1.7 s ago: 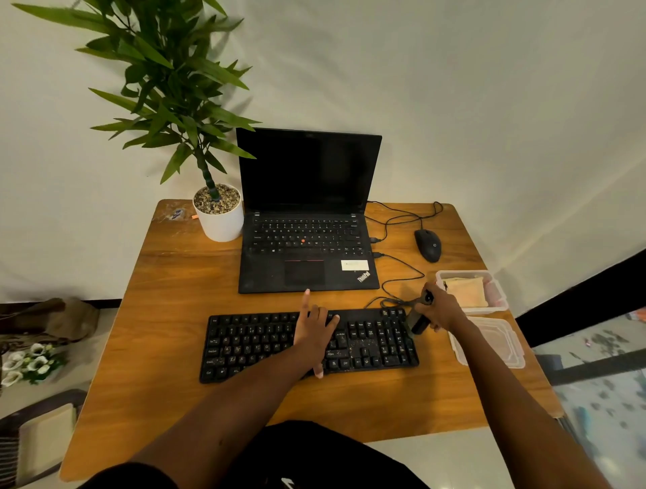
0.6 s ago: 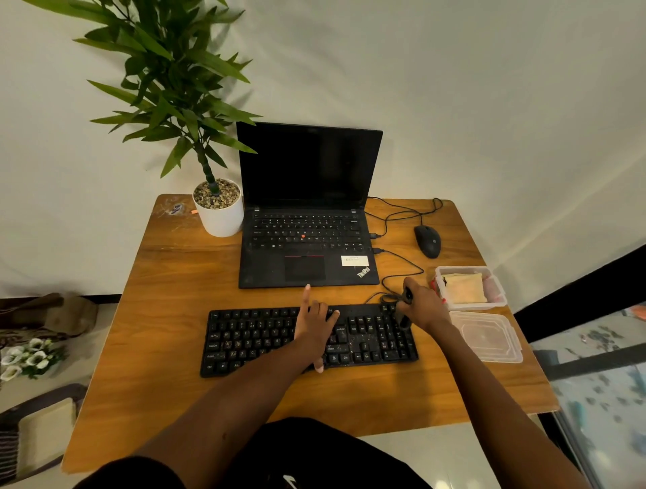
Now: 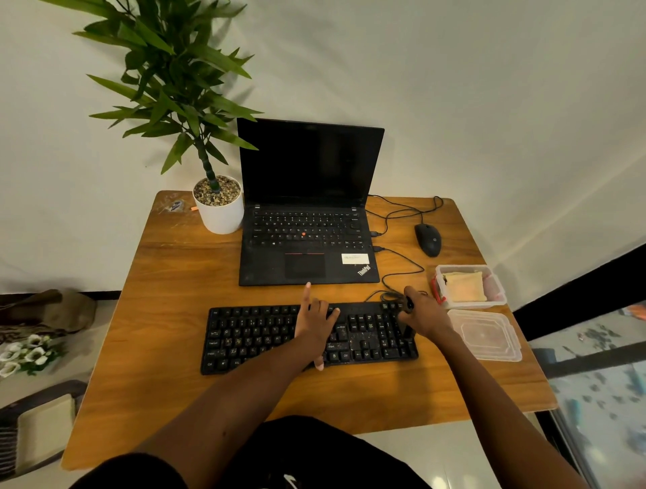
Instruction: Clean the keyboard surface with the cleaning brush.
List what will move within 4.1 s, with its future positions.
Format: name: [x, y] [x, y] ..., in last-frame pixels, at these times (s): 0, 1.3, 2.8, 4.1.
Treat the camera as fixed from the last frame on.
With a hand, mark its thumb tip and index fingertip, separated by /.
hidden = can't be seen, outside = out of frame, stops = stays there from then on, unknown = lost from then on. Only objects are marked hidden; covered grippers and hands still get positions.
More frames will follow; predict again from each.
black cleaning brush: [406, 315] [399, 300] [390, 304] [430, 343]
right hand: [400, 314]/[405, 300] [394, 298]/[402, 289] [387, 302]/[394, 295] [433, 336]/[433, 329]

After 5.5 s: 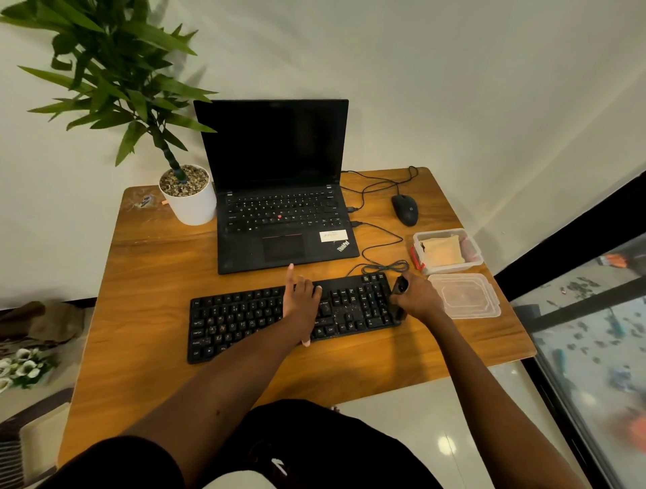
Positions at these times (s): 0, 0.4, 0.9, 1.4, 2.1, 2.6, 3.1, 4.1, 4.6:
black cleaning brush: [399, 298] [405, 293] [401, 308] [388, 271] [397, 304] [407, 307] [406, 309] [397, 302] [388, 288]
right hand: [391, 297]/[398, 288] [398, 293]/[408, 287] [394, 303]/[407, 298] [382, 272]/[391, 266] [389, 301]/[399, 295] [401, 303]/[413, 299] [400, 309]/[411, 306] [389, 300]/[399, 295] [381, 287]/[390, 282]

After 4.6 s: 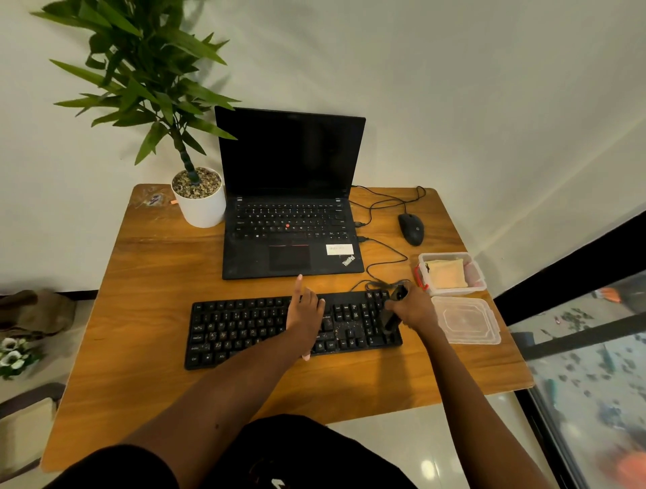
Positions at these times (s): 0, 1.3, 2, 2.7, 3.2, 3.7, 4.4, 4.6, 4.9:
black cleaning brush: [393, 308] [387, 297] [383, 308] [384, 316] [381, 312] [382, 331] [379, 325] [368, 327] [371, 326]
right hand: [386, 306]/[396, 302] [379, 297]/[390, 292] [376, 309]/[384, 304] [376, 311]/[387, 306] [374, 310]/[383, 306] [376, 327]/[382, 320] [374, 322]/[381, 310] [361, 328]/[368, 315] [364, 326]/[371, 316]

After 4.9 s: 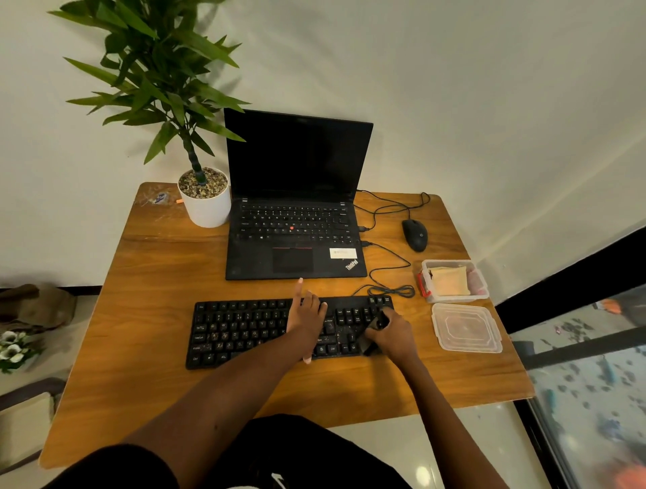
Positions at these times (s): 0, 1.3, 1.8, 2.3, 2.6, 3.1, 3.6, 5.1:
black cleaning brush: [373, 332] [377, 341] [388, 326] [381, 323] [385, 321] [374, 318] [364, 320] [357, 314]
right hand: [366, 331]/[374, 321] [374, 334]/[384, 330] [387, 319]/[396, 320] [380, 314]/[387, 316] [383, 312]/[391, 313] [363, 321]/[373, 311] [358, 314]/[364, 315] [351, 307]/[358, 310]

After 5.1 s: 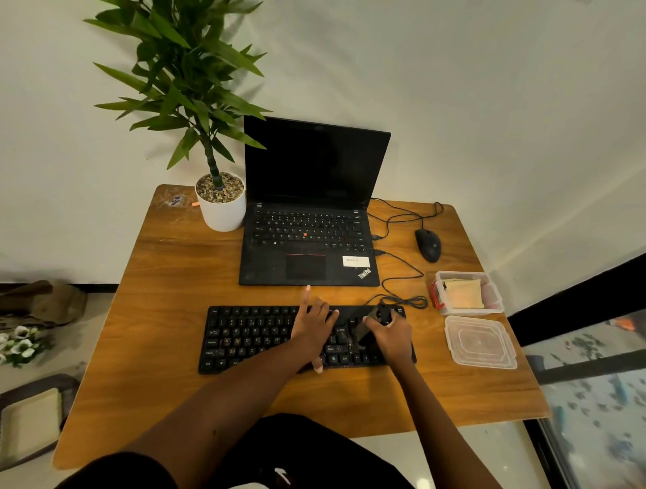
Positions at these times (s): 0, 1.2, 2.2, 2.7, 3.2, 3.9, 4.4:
black cleaning brush: [370, 325] [363, 335] [368, 344] [371, 368] [386, 371] [358, 381] [368, 335]
left hand: [322, 366]/[334, 301] [312, 369]/[312, 297] [312, 369]/[314, 296] [312, 370]/[314, 297] [311, 369]/[316, 298] [312, 368]/[316, 299] [270, 338]/[253, 297]
right hand: [365, 318]/[371, 321] [352, 330]/[363, 328] [361, 338]/[369, 339] [364, 360]/[372, 358] [383, 364]/[391, 363] [362, 376]/[369, 377] [360, 324]/[371, 325]

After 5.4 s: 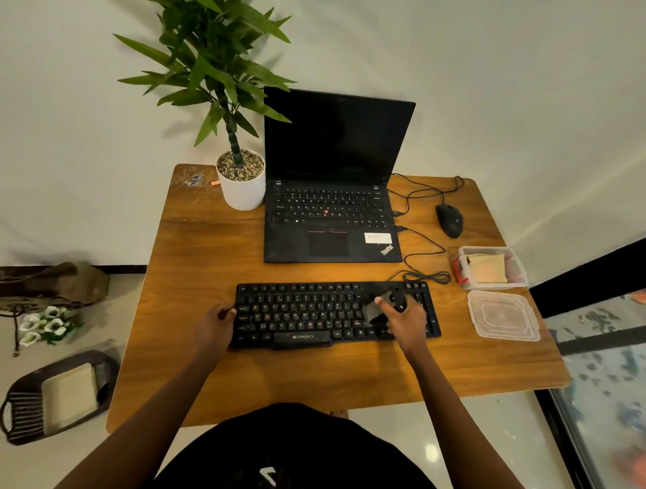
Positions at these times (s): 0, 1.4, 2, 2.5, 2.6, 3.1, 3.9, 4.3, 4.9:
black cleaning brush: [384, 305] [386, 311] [373, 313] [388, 296] [379, 296] [377, 293] [372, 303] [374, 299] [369, 293]
right hand: [378, 299]/[384, 301] [382, 302]/[389, 305] [367, 306]/[375, 310] [381, 286]/[387, 291] [371, 289]/[379, 291] [371, 286]/[379, 290] [367, 296]/[377, 298] [367, 290]/[375, 294] [362, 286]/[370, 289]

